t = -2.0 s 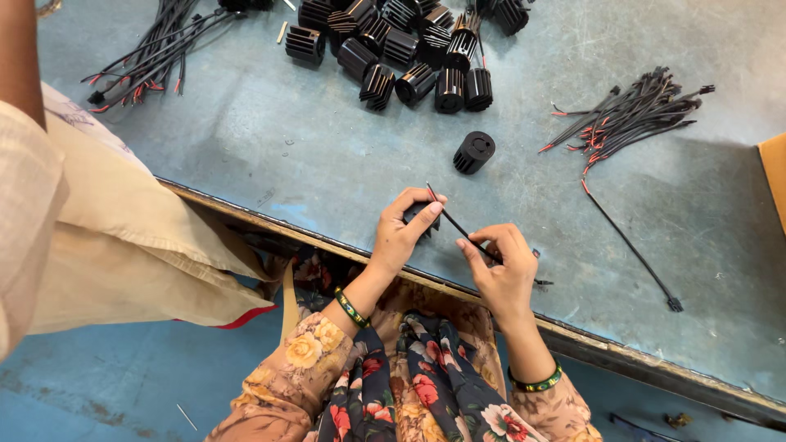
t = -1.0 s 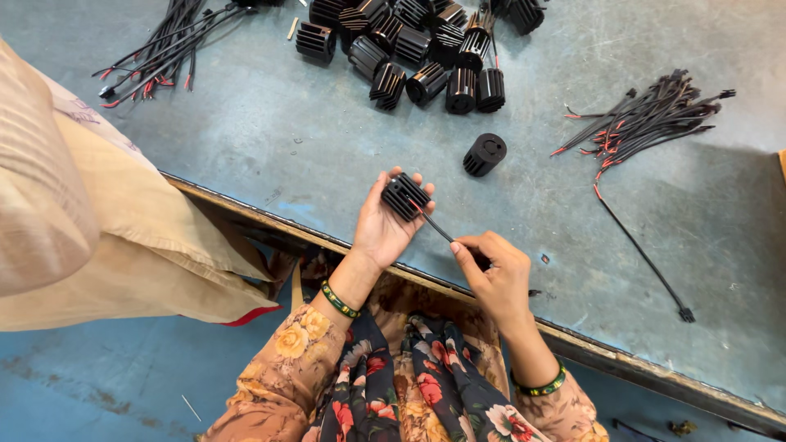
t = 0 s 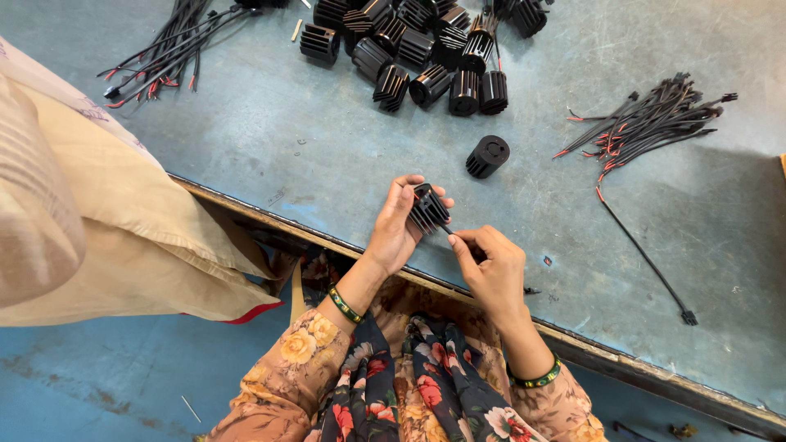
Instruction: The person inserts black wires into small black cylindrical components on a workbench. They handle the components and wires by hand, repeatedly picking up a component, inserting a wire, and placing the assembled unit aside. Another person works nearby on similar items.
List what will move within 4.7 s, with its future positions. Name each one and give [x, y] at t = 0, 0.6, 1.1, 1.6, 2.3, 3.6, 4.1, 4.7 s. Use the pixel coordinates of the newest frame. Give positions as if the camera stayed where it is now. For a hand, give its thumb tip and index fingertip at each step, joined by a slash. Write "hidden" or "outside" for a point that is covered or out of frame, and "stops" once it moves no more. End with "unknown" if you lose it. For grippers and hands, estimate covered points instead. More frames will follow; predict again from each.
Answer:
black finned cylinder: [427, 207] [424, 210] [428, 216] [435, 228] [553, 149] hidden hidden hidden
black finned cylinder: [488, 156] [488, 156] [488, 156] [488, 156] [488, 156] [488, 156] [480, 153] [442, 205]
black wire with red tip: [459, 241] [450, 237] [453, 234] [502, 171] [596, 52] hidden hidden hidden
black wire with red tip: [643, 254] [643, 254] [643, 254] [643, 254] [643, 254] [667, 235] [633, 236] [514, 250]
left hand: [404, 187]/[421, 180] [409, 193]/[419, 188] [429, 204]/[430, 203] [453, 230]/[451, 221] [456, 230]/[451, 206] [465, 221]/[466, 219] [496, 156]/[484, 133] [430, 185]/[443, 186]
right hand: [453, 239]/[458, 237] [449, 239]/[449, 240] [452, 234]/[452, 237] [447, 223]/[451, 214] outside [631, 236]/[642, 230] [620, 238]/[626, 234] [516, 254]/[522, 246]

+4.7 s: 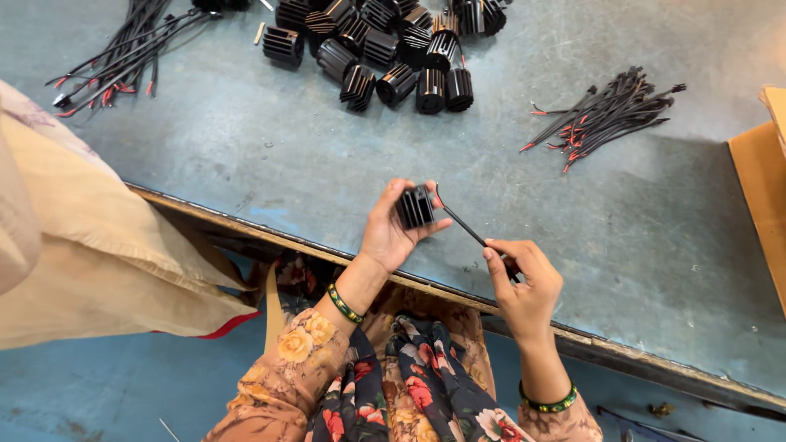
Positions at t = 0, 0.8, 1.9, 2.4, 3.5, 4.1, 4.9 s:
black finned cylinder: [414, 206] [420, 212] [407, 205] [414, 211] [440, 239] [489, 43] [499, 35]
black finned cylinder: [430, 91] [430, 91] [430, 91] [430, 91] [430, 91] [430, 91] [457, 147]
black wire with red tip: [483, 243] [455, 261] [451, 262] [450, 259] [480, 181] outside outside
left hand: [401, 186]/[413, 187] [418, 207]/[419, 204] [383, 187]/[400, 185] [395, 192]/[410, 190] [447, 239]/[445, 214] [448, 233]/[441, 206] [455, 233]/[440, 192]
right hand: [487, 249]/[492, 240] [462, 271]/[458, 261] [457, 274]/[454, 266] [451, 268]/[452, 260] [518, 137]/[517, 152] outside [464, 140]/[463, 132]

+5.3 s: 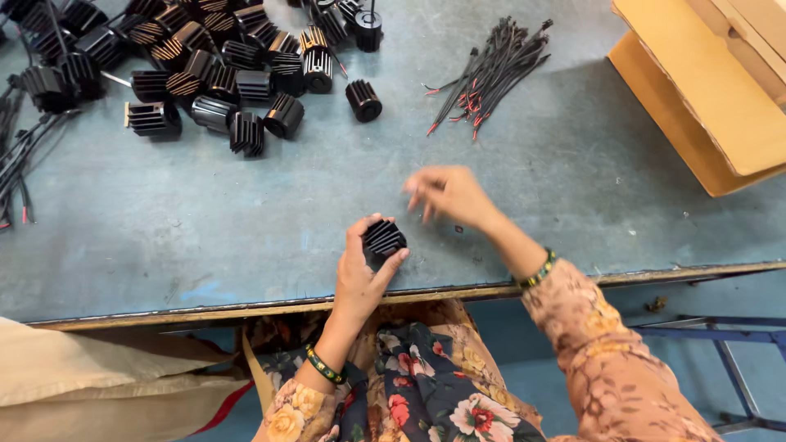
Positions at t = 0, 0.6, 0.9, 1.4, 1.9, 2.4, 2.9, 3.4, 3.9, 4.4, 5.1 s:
black finned cylinder: [383, 241] [383, 239] [363, 236] [338, 229] [325, 239] [350, 234] [377, 231] [381, 235] [389, 240] [390, 239] [400, 246]
black wire with red tip: hidden hidden [463, 72] [441, 182] [426, 241] [450, 234] [469, 220] [458, 225] [458, 225] [443, 234] [439, 241]
left hand: [403, 251]/[372, 217] [403, 250]/[373, 215] [367, 235]/[359, 209] [316, 219]/[349, 209] [316, 236]/[322, 206] [335, 239]/[338, 214] [386, 248]/[365, 215] [393, 254]/[373, 219] [397, 259]/[379, 218] [398, 259]/[380, 219] [403, 265]/[377, 231]
right hand: [417, 187]/[411, 191] [455, 92]/[453, 92] [465, 67]/[471, 67] [431, 189]/[422, 175] [439, 247]/[437, 234] [465, 232]/[455, 223] [477, 220]/[466, 213] [467, 225]/[456, 219] [465, 224]/[454, 221] [448, 235]/[445, 230] [443, 238]/[448, 224]

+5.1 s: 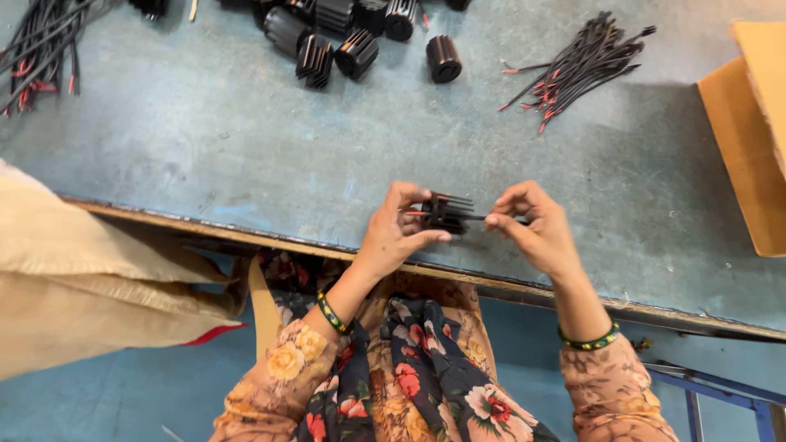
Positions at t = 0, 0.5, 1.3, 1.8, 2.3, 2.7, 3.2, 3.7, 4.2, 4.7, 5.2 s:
black finned cylinder: [445, 214] [445, 215] [493, 80] outside stops
black finned cylinder: [443, 59] [443, 59] [443, 59] [443, 59] [441, 65] [455, 194] [461, 211] [461, 209] [437, 217] [465, 209] [465, 217]
black wire with red tip: [489, 219] [470, 242] outside outside stops
bundle of black wires: [581, 69] [581, 69] [581, 69] [581, 69] [581, 69] [581, 69] [581, 69] [581, 69] [572, 61] [562, 104] [529, 137]
left hand: [444, 234]/[426, 192] [447, 233]/[446, 209] [438, 219]/[435, 195] [439, 222]/[437, 209] [441, 225]/[438, 212] [449, 226]/[422, 173] [459, 237]/[448, 192] [453, 234]/[439, 192] [418, 237]/[408, 198] [454, 235]/[443, 194] [458, 243]/[447, 199]
right hand: [491, 217]/[500, 204] [457, 214]/[459, 189] outside outside [420, 91]/[439, 51] [442, 185]/[435, 179] [461, 198]/[447, 188] [611, 91]/[606, 64] [551, 69]/[552, 66] [543, 110]/[543, 103] [561, 123]/[565, 110]

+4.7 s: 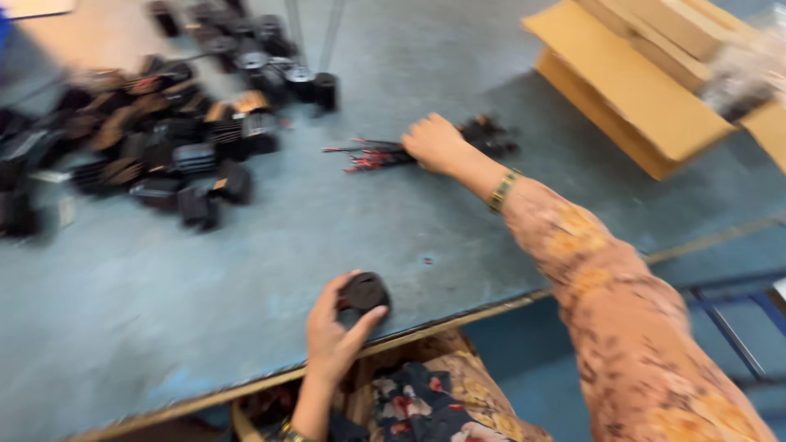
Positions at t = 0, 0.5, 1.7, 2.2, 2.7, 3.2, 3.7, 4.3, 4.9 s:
black finned cylinder: [364, 298] [364, 306] [359, 307] [359, 302] [272, 287] [280, 319] [304, 307] [292, 314] [271, 314]
black wire with red tip: hidden hidden [429, 164] [413, 175] [366, 260] [367, 257] [360, 283] [360, 294] [355, 286]
bundle of black wires: [432, 145] [411, 191] stops
left hand: [381, 310]/[355, 276] [384, 319]/[358, 282] [374, 326]/[346, 289] [375, 325]/[349, 286] [252, 296]/[277, 270] [263, 296]/[273, 289] [297, 296]/[314, 292] [268, 305]/[292, 297] [227, 308]/[252, 286]
right hand: [421, 154]/[418, 149] [433, 166]/[432, 154] [413, 163]/[414, 156] [397, 177]/[399, 167] [357, 262]/[347, 255] [360, 263]/[349, 256] [359, 285]/[351, 285] [362, 299]/[356, 302] [359, 291]/[357, 292]

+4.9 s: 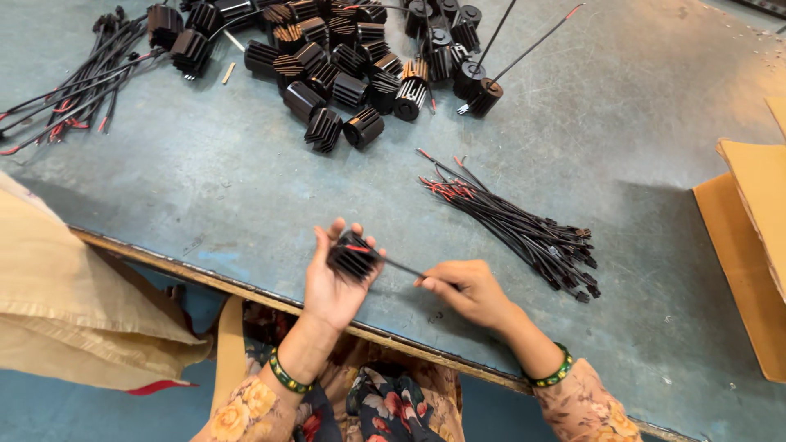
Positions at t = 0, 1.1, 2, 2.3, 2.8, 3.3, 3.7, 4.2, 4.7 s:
black finned cylinder: [352, 255] [342, 247] [345, 254] [349, 258] [356, 265] [354, 263] [356, 264] [364, 270] [368, 273]
black wire with red tip: [424, 277] [400, 309] [397, 313] [391, 310] [400, 307] [403, 307] [404, 309] [391, 311] [391, 308]
left hand: [315, 230]/[343, 224] [314, 241]/[329, 219] [318, 245]/[335, 223] [330, 251]/[341, 232] [347, 264]/[354, 243] [326, 250]/[349, 241] [335, 251]/[351, 241] [356, 260]/[365, 251] [362, 261]/[367, 252]
right hand: [426, 284]/[421, 283] [407, 325]/[408, 314] [395, 318]/[397, 300] [391, 313]/[391, 303] [403, 309]/[408, 309] [402, 313]/[410, 309] [402, 314]/[406, 300] [390, 318]/[395, 311] [393, 314]/[388, 316]

